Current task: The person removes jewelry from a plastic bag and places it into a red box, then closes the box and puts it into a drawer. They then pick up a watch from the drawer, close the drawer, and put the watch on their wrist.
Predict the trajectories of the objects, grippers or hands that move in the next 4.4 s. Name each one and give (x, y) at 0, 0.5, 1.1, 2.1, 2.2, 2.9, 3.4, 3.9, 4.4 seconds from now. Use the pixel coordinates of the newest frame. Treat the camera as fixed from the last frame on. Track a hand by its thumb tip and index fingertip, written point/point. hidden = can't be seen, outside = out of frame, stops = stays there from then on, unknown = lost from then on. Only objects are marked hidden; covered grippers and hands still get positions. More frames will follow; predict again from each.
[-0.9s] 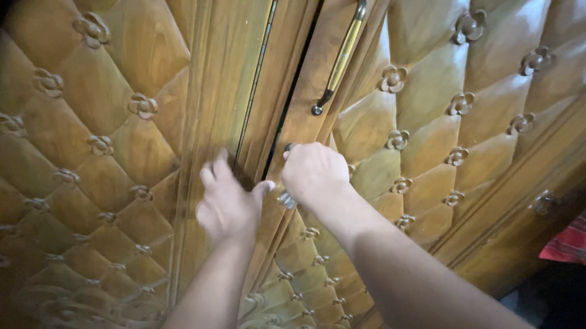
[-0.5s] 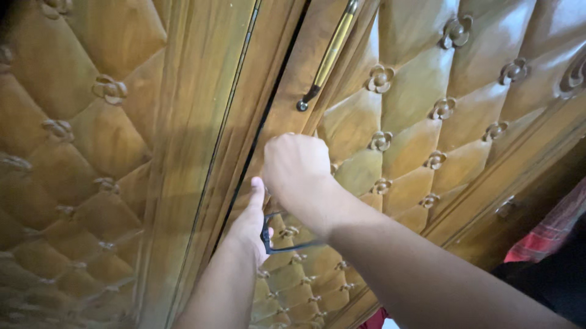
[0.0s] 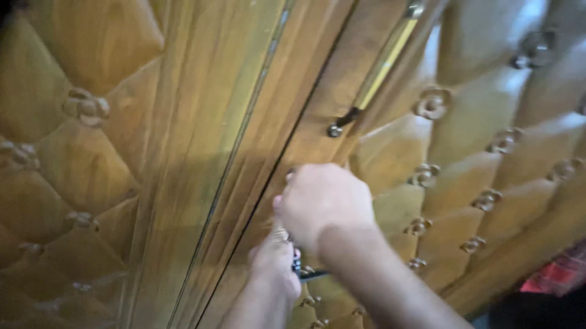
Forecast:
black wristwatch: (298, 265) (265, 279) (224, 297) hidden hidden hidden hidden hidden hidden
bunch of metal keys: (281, 235) (298, 214) (347, 218) (347, 218) (347, 218) (347, 218) (347, 218) (347, 218) hidden
carved wooden wardrobe door: (424, 175) (451, 197) (451, 197) (451, 197) (451, 197) (451, 197) (451, 197) (451, 197) hidden
left hand: (278, 199)/(295, 229) (287, 225)/(301, 237) (225, 241)/(228, 264) unknown
right hand: (283, 200)/(300, 204) (310, 179)/(295, 186) (322, 175)/(315, 188) unknown

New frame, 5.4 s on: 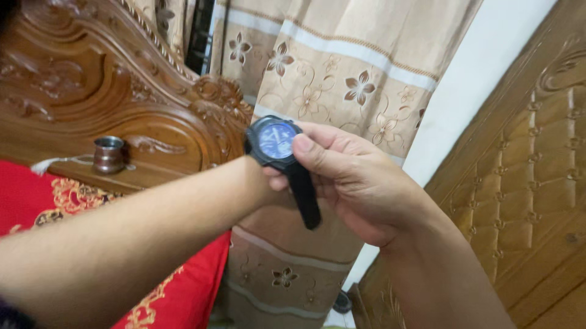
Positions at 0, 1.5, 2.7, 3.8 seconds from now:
black wristwatch: (276, 142) (263, 97) (194, 185) (216, 134)
left hand: (307, 196)/(318, 192) (337, 142)/(348, 135) (346, 129)/(386, 72) (329, 153)/(321, 135)
right hand: (307, 141)/(280, 146) (274, 162)/(235, 127) (232, 207)/(204, 173) (253, 189)/(222, 173)

